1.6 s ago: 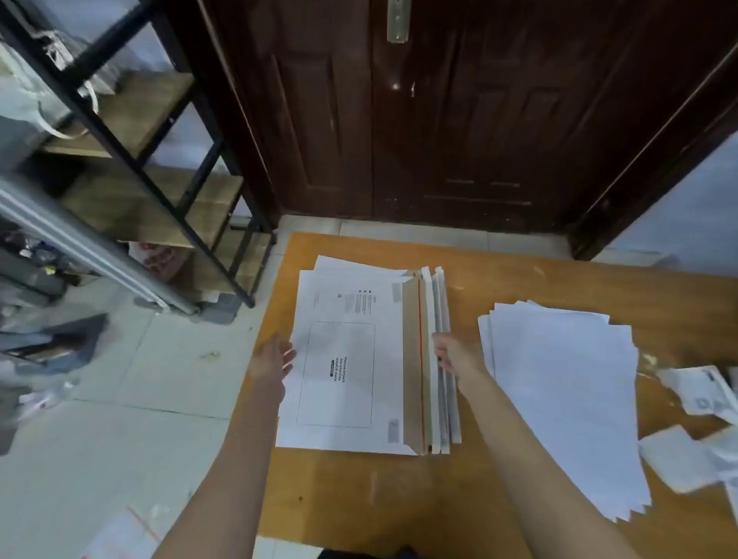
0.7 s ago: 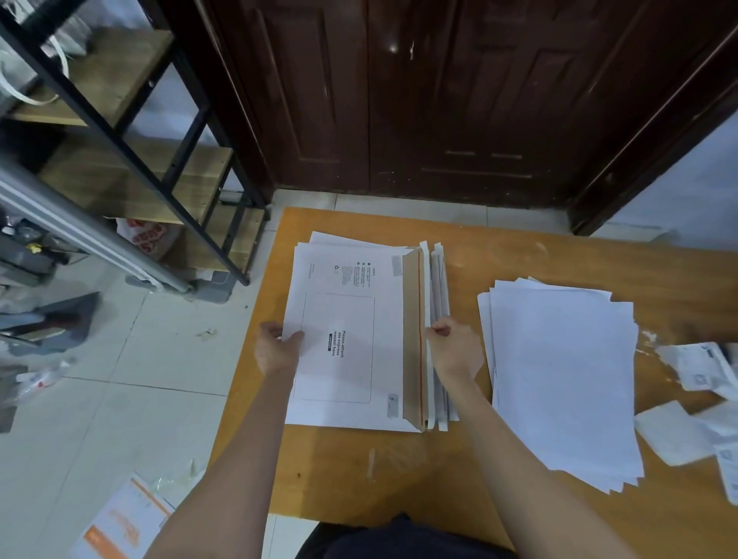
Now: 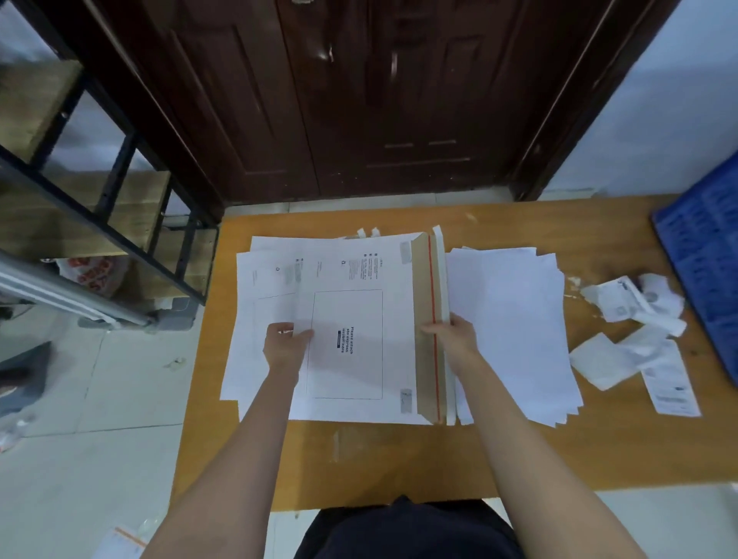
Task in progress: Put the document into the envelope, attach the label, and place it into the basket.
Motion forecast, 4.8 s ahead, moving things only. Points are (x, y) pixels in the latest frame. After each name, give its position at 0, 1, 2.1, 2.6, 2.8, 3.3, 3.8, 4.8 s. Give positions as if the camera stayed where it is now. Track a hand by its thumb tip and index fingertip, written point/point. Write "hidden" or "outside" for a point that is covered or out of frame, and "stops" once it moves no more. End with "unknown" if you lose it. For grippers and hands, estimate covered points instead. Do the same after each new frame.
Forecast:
white cardboard envelope: (369, 328) (376, 326) hidden hidden hidden (376, 296) (378, 304) (444, 317)
left hand: (310, 331)/(294, 327) (406, 310)/(405, 293) unknown

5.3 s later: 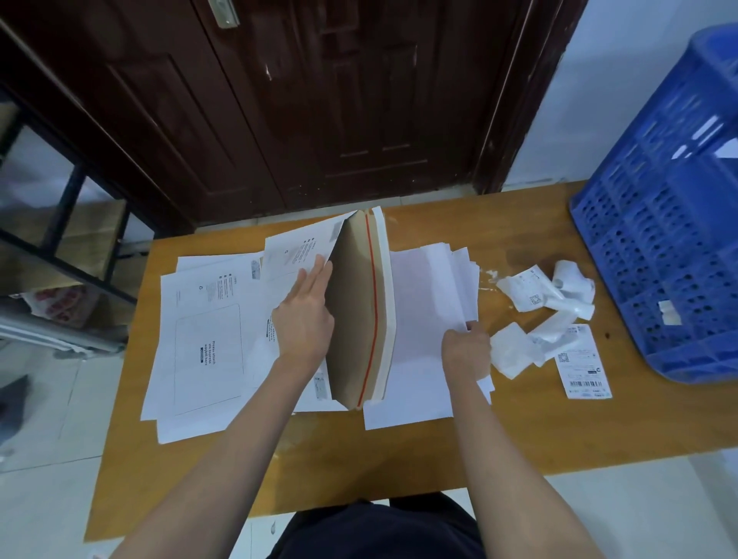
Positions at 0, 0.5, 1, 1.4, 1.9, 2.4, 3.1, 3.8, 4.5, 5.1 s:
white cardboard envelope: (323, 313) (281, 317) (252, 328) (251, 324) (255, 327) (262, 329) (269, 326) (272, 326) (271, 323) (281, 318)
white document sheet: (417, 332) (416, 306) (376, 299) (362, 314) (360, 310) (356, 305) (348, 294) (329, 308) (320, 308) (321, 302)
left hand: (322, 298)/(325, 258) (280, 296)/(282, 258) (263, 308)/(265, 268) (261, 304)/(264, 266) (268, 305)/(270, 263) (274, 307)/(279, 264) (278, 306)/(284, 264) (277, 305)/(280, 264) (275, 300)/(272, 258) (280, 299)/(279, 258)
right hand: (458, 337)/(470, 322) (464, 295)/(469, 295) (420, 280)/(423, 285) (408, 279)/(412, 287) (402, 272)/(404, 272) (399, 266)/(397, 259) (387, 251)/(388, 251) (341, 290)/(340, 279) (330, 298)/(332, 284) (326, 307)/(331, 295)

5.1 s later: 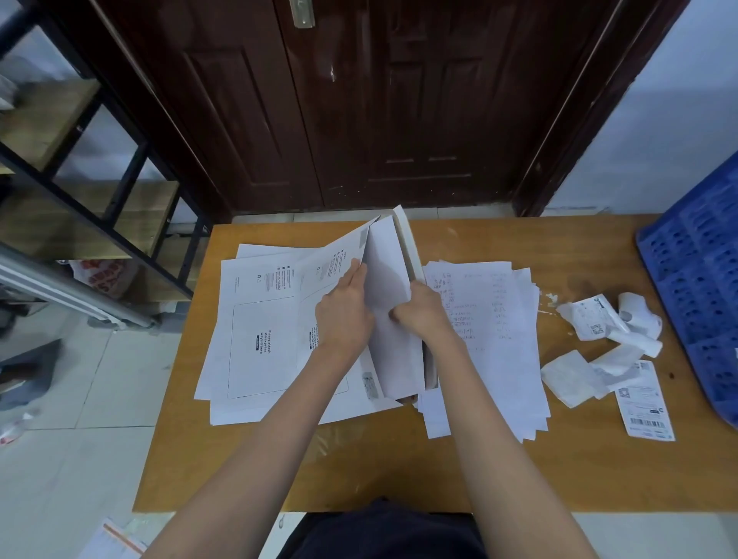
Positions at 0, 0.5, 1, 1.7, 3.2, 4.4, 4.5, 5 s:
white cardboard envelope: (352, 317) (353, 315) (358, 310) (352, 312) (363, 307) (404, 358) (405, 355) (411, 358)
left hand: (354, 298)/(357, 257) (357, 299)/(361, 256) (359, 289)/(359, 249) (352, 286)/(352, 248) (370, 267)/(353, 247) (349, 317)/(343, 319) (349, 325)/(346, 320) (357, 332)/(349, 330)
right hand: (397, 311)/(401, 301) (390, 310)/(390, 301) (382, 303)/(385, 295) (386, 319)/(387, 305) (434, 282)/(464, 279) (467, 313)/(495, 285) (436, 300)/(440, 272) (383, 285)/(372, 274)

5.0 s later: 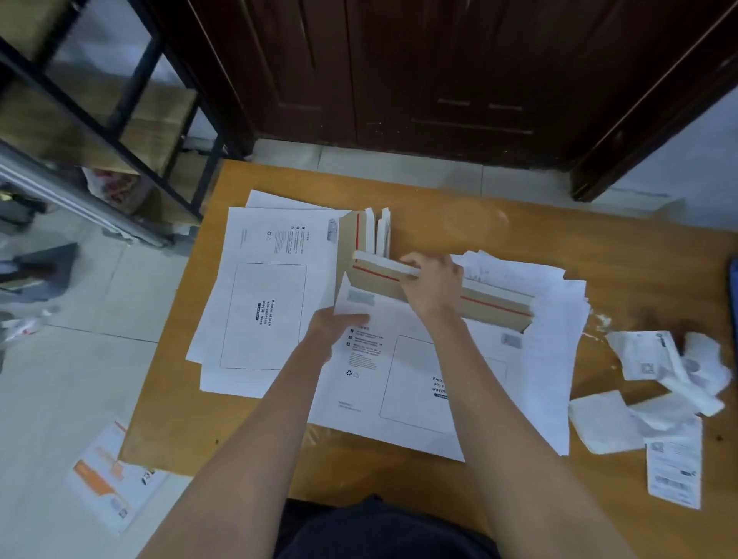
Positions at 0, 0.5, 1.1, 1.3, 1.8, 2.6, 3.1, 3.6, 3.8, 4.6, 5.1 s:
left hand: (369, 321)/(361, 314) (370, 324)/(364, 315) (368, 323)/(364, 314) (370, 322)/(366, 314) (355, 289)/(342, 309) (358, 290)/(340, 309) (475, 363)/(483, 301) (483, 378)/(489, 316) (482, 379)/(490, 319) (483, 380)/(495, 315) (484, 374)/(498, 315)
right hand: (409, 274)/(399, 258) (382, 314)/(370, 297) (375, 329)/(356, 295) (378, 332)/(360, 297) (382, 325)/(365, 298) (491, 302)/(519, 307) (505, 310)/(518, 329) (498, 317)/(506, 335) (496, 323)/(512, 338) (506, 327)/(515, 323) (508, 327)/(516, 329)

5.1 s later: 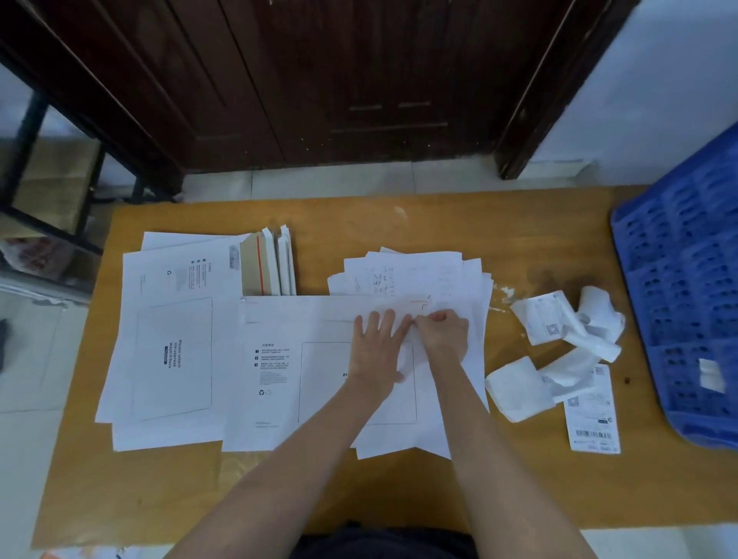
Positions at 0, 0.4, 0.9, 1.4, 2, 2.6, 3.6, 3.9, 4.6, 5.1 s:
white shipping label: (519, 390) (519, 390) (519, 390) (515, 384) (519, 388) (501, 360) (509, 365) (508, 375) (507, 363) (504, 360)
left hand: (403, 368)/(405, 308) (405, 366)/(407, 308) (458, 357)/(456, 341) (497, 386)/(489, 358) (542, 352)/(544, 358) (489, 330)/(473, 322) (539, 349)/(528, 348) (543, 362)/(541, 354) (521, 347)/(518, 349) (503, 348)/(506, 349)
right hand: (419, 317)/(427, 317) (423, 318)/(426, 325) (468, 338)/(454, 336) (507, 399)/(522, 377) (568, 370)/(569, 369) (519, 354)/(525, 360) (529, 353)/(515, 342) (535, 351)/(527, 350) (530, 358)/(524, 358) (531, 364)/(521, 358)

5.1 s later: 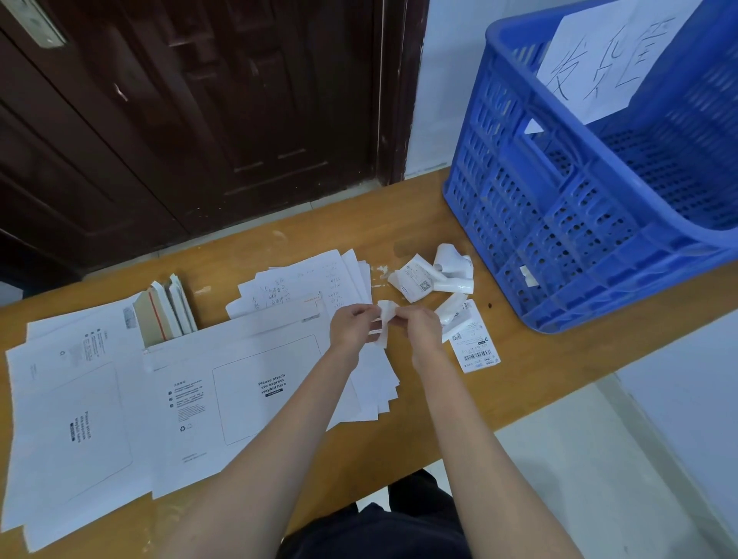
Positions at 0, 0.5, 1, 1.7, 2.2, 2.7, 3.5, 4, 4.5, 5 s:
white shipping label: (384, 319) (378, 308) (382, 309) (371, 308) (370, 311) (376, 293) (386, 314) (372, 314) (375, 305) (363, 313)
left hand: (375, 308)/(376, 307) (368, 290)/(378, 305) (374, 307)/(377, 312) (363, 300)/(363, 305) (362, 301)/(369, 307) (375, 292)/(378, 316) (380, 306)/(383, 322) (368, 285)/(382, 299) (354, 287)/(364, 303) (353, 294)/(365, 310)
right hand: (398, 312)/(393, 312) (388, 304)/(383, 309) (392, 310)/(387, 313) (377, 315)/(375, 317) (372, 307)/(372, 319) (378, 313)/(374, 321) (382, 290)/(384, 316) (378, 297)/(371, 309) (385, 289)/(374, 301) (365, 308)/(369, 321)

